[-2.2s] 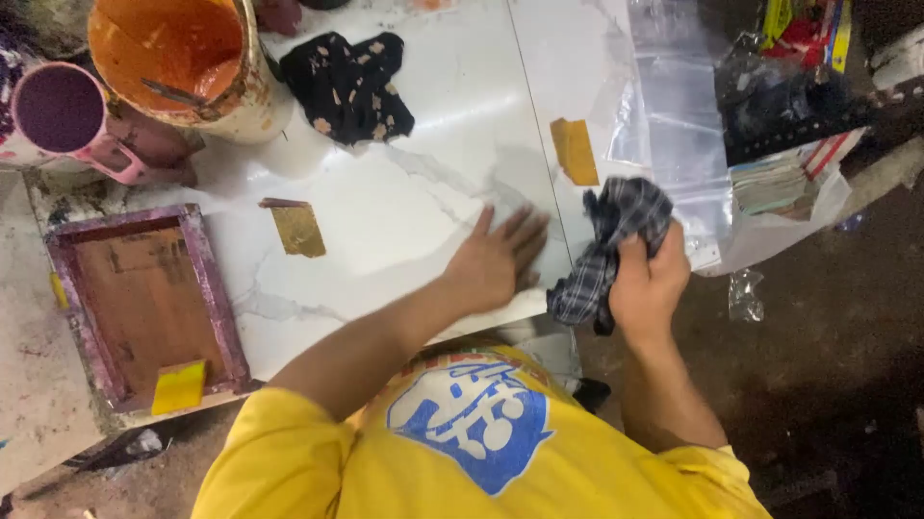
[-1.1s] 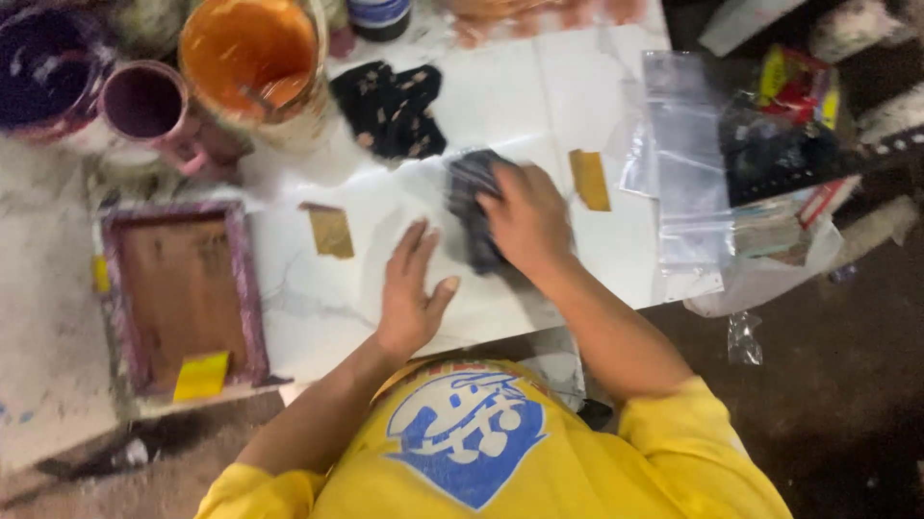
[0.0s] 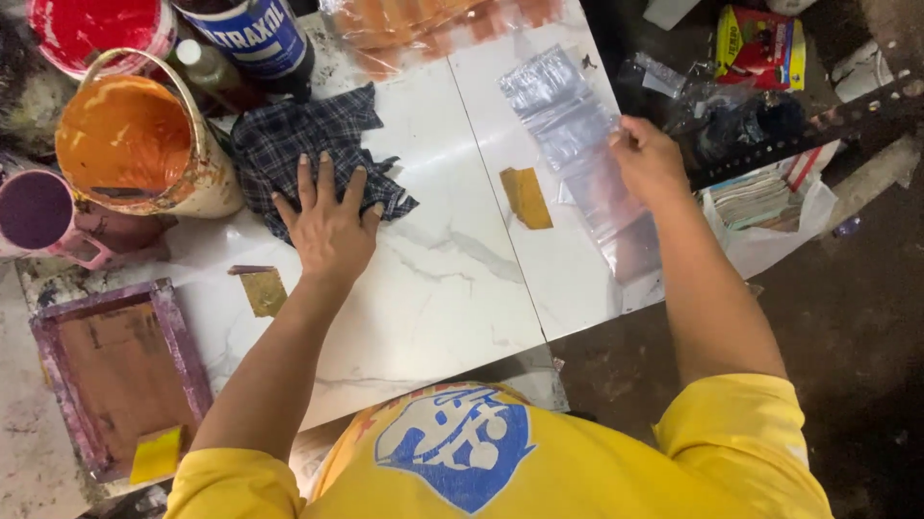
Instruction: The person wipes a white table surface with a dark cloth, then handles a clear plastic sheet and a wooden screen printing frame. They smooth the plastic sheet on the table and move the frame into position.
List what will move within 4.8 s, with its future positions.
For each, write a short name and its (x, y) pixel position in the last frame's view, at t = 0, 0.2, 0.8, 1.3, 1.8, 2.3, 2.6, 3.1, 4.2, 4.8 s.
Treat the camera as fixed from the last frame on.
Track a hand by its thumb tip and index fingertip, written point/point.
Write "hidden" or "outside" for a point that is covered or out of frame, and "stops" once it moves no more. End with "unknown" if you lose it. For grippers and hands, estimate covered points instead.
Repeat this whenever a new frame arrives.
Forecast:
dark plaid cloth: (310, 156) (318, 158) (309, 160) (315, 170) (315, 170) (313, 158) (309, 157) (299, 144) (328, 110) (291, 114)
black floral cloth: hidden hidden hidden hidden hidden hidden hidden hidden (254, 228) (241, 161)
stack of clear plastic sheets: (580, 159) (581, 160) (584, 173) (583, 177) (577, 184) stops
left hand: (378, 207)/(361, 170) (386, 205)/(359, 165) (390, 216)/(378, 175) (404, 272)/(384, 234) (376, 303)/(356, 263) (371, 222)/(366, 179) (378, 212)/(338, 167) (310, 249)/(262, 225) (299, 258)/(274, 260) (293, 203)/(262, 190)
right hand: (611, 141)/(623, 124) (636, 165)/(646, 153) (641, 218)/(664, 194) (635, 238)/(666, 211) (577, 268)/(609, 229) (550, 178)/(566, 148) (467, 185)/(467, 151) (346, 177)/(332, 162) (369, 113)/(358, 97) (329, 183)/(278, 129)

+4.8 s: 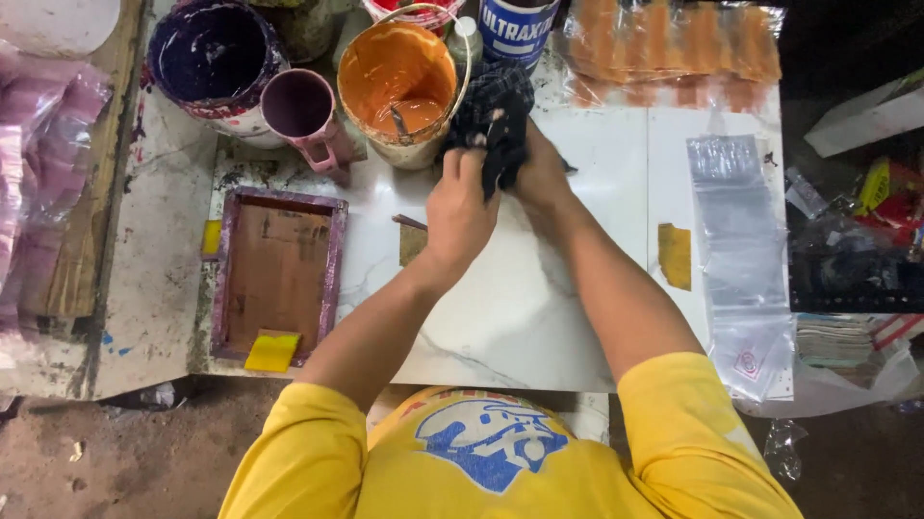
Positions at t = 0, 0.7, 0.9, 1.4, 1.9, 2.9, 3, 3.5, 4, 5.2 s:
dark plaid cloth: (505, 108) (528, 154) (528, 154) (499, 155) (504, 167) (504, 167) (504, 167) (511, 161) (507, 157) (501, 155)
black floral cloth: (494, 133) (490, 77) (504, 81) (497, 91) stops
left hand: (491, 182)/(481, 161) (497, 115)/(492, 89) (497, 150)/(498, 83) (545, 215)/(538, 178) (527, 277)/(521, 236) (526, 284)/(512, 241) (526, 282)/(513, 240) (539, 217)/(532, 180) (508, 235)/(504, 200) (493, 205)/(474, 180)
right hand: (509, 177)/(496, 116) (568, 261)/(561, 247) (621, 296)/(621, 281) (712, 359)/(719, 343) (759, 317)/(793, 306) (712, 264)/(767, 238) (712, 262)/(769, 240) (749, 262)/(793, 254) (560, 248)/(574, 212) (510, 199)/(521, 160)

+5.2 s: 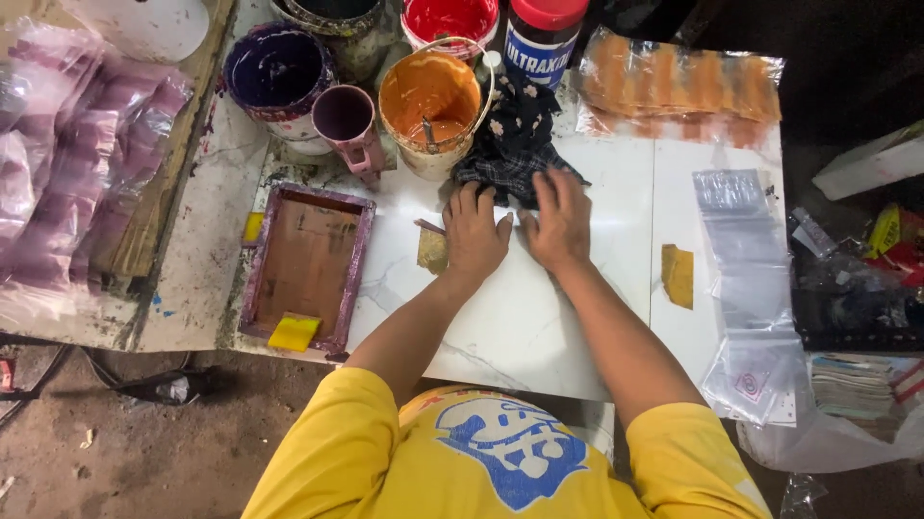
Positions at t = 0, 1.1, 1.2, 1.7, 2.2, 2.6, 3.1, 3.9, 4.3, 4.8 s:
clear plastic sheet: hidden hidden hidden hidden hidden hidden (755, 311) (764, 308) (814, 252) (807, 244)
left hand: (507, 216)/(491, 192) (500, 195)/(496, 163) (501, 194)/(496, 162) (501, 212)/(495, 178) (497, 223)/(488, 208) (519, 296)/(517, 264) (518, 294)/(513, 263) (515, 292)/(511, 265) (548, 237)/(538, 200) (525, 214)/(541, 199)
right hand: (523, 211)/(536, 176) (513, 197)/(508, 166) (511, 196)/(507, 166) (517, 210)/(517, 175) (599, 322)/(610, 293) (788, 328)/(835, 323) (797, 339)/(811, 332) (843, 314)/(839, 313) (862, 275)/(882, 276) (876, 270)/(903, 270)

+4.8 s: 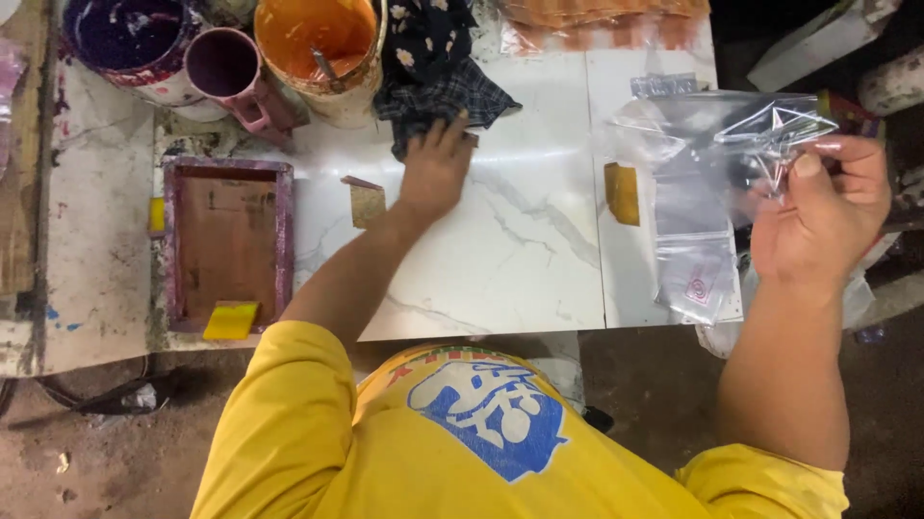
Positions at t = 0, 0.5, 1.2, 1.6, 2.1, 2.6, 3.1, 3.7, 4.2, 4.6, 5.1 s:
dark plaid cloth: (448, 104) (436, 109) (436, 109) (436, 109) (436, 109) (419, 85) (466, 54) (484, 162) (468, 126) (459, 131) (495, 98)
black floral cloth: (427, 36) (427, 36) (427, 36) (430, 46) (535, 53) (512, 241) stops
clear plastic sheet: (729, 141) (576, 267) (475, 260) (500, 259) stops
left hand: (457, 155)/(472, 137) (429, 197)/(507, 211) (403, 261)/(384, 232) (411, 260)/(395, 233) (411, 260)/(389, 233) (412, 259)/(388, 229) (410, 255)/(387, 227) (468, 99)/(456, 93) (409, 67)/(412, 75) (466, 89)/(466, 72) (483, 98)/(472, 56)
right hand: (797, 158)/(822, 154) (653, 263)/(653, 249) (509, 184)/(506, 155) (408, 75)/outside (542, 58)/(545, 41) (419, 75)/(449, 64) (510, 39)/(509, 30) (523, 131)/(514, 105) (521, 81)/(526, 79) (536, 92)/(530, 11) (566, 48)/(557, 17)

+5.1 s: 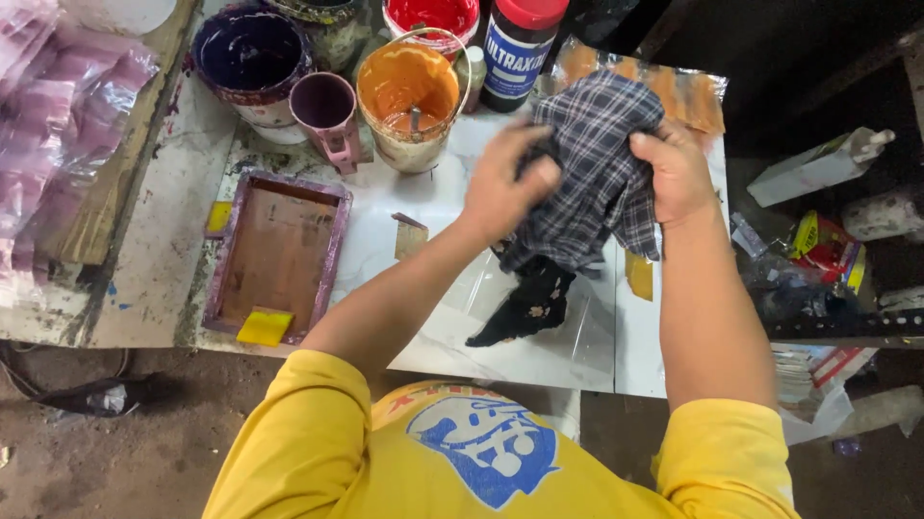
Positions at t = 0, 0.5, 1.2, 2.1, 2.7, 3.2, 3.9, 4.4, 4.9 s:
dark plaid cloth: (589, 170) (545, 131) (491, 112) (536, 148) stops
black floral cloth: (528, 300) (528, 300) (528, 300) (537, 262) (512, 97) (481, 141) (491, 150) stops
clear plastic sheet: (549, 314) (549, 314) (549, 314) (549, 314) (549, 314) (549, 314) (531, 299) (522, 297) (522, 298)
left hand: (556, 166)/(547, 131) (528, 141)/(536, 116) (486, 187)/(476, 146) (475, 238)/(482, 223) (465, 250)/(465, 230) (458, 246)/(459, 226) (447, 247)/(447, 230) (441, 253)/(433, 235) (428, 265)/(428, 260)
right hand: (624, 138)/(619, 113) (542, 150)/(549, 133) (517, 131)/(513, 108) (568, 237)/(547, 223) (535, 99)/(536, 57) (491, 122)/(477, 84) (607, 354)/(615, 339) (603, 326)/(616, 326) (613, 317)/(628, 304)

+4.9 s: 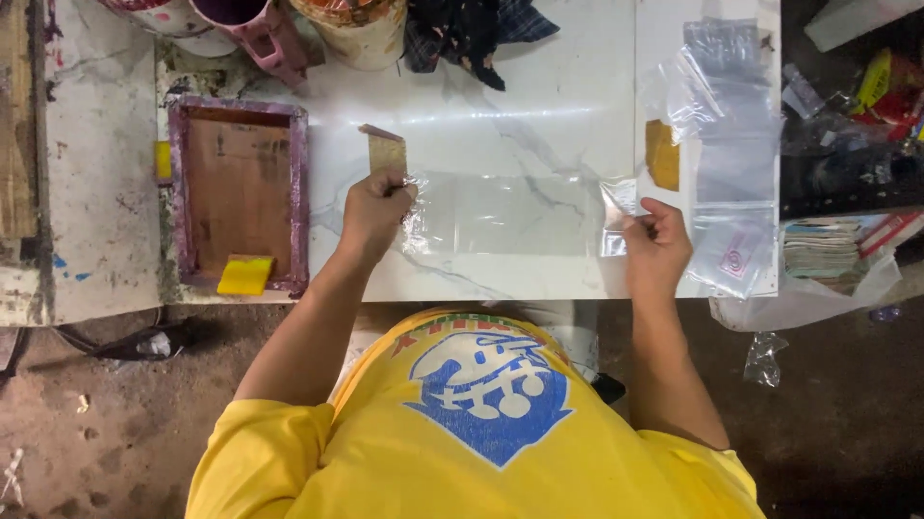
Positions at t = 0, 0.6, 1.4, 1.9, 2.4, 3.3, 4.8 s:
clear plastic sheet: (517, 215) (518, 211) (516, 216) (518, 212) (510, 211) (472, 206) (502, 207)
left hand: (409, 189)/(409, 182) (402, 184)/(405, 185) (395, 177)/(399, 189) (415, 197)/(410, 183) (421, 208)/(417, 203) (415, 181)/(406, 179) (546, 229)/(536, 178)
right hand: (626, 221)/(643, 205) (629, 220)/(639, 196) (646, 207)/(641, 210) (637, 220)/(648, 199) (617, 214)/(636, 194) (560, 177)/(565, 188) (895, 162)/(888, 167)

